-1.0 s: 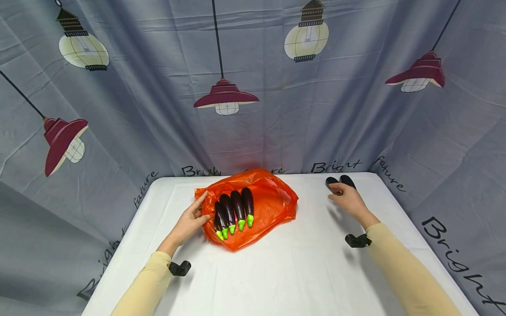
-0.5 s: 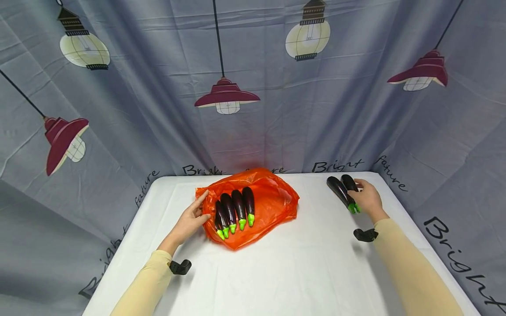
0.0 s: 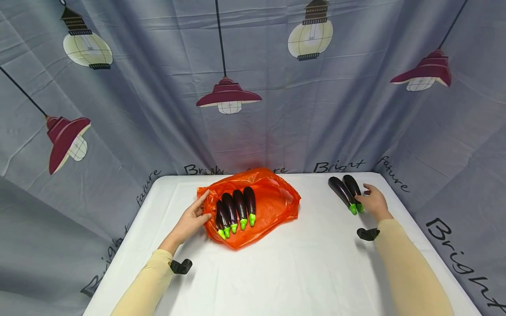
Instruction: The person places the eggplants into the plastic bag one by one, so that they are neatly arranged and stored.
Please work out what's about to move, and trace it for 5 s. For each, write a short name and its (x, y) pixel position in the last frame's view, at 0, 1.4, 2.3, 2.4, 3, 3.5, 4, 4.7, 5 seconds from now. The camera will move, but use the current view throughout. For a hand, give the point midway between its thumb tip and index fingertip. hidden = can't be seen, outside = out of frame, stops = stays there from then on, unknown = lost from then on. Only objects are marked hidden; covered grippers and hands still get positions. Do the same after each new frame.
dark purple eggplant with green stem: (353, 191) (368, 205) (367, 205) (367, 205) (369, 201) (351, 191) (327, 189) (296, 201) (280, 205)
right hand: (368, 191) (384, 211) (376, 205) (376, 205) (378, 200) (361, 190) (338, 189) (305, 201) (289, 204)

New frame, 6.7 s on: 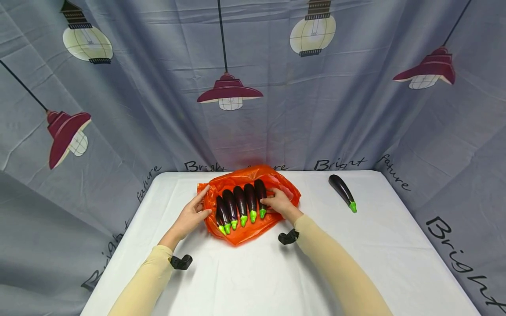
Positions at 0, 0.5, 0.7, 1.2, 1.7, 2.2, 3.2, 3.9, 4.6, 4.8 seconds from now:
right hand: (268, 196) (267, 197) (267, 197) (271, 196) (272, 195) (275, 195) (325, 185) (353, 184) (356, 185) (356, 187)

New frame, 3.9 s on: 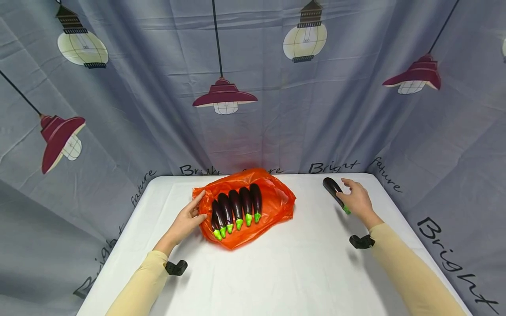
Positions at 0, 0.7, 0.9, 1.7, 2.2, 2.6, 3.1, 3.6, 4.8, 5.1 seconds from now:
dark purple eggplant with green stem: (336, 193) (336, 193) (337, 193) (337, 193) (336, 193) (337, 193) (336, 193) (333, 189) (297, 190) (288, 196)
right hand: (346, 186) (349, 187) (349, 189) (347, 192) (346, 192) (346, 192) (346, 193) (341, 189) (305, 190) (296, 196)

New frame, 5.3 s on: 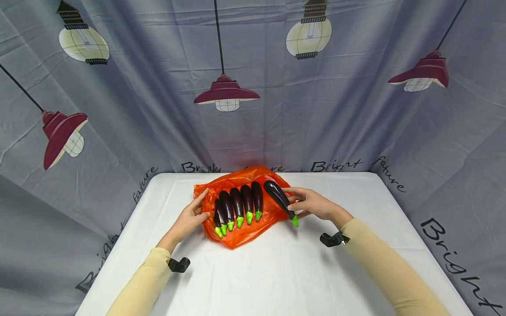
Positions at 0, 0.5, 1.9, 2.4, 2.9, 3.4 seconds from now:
dark purple eggplant with green stem: (281, 200) (270, 198) stops
right hand: (290, 198) (277, 197) stops

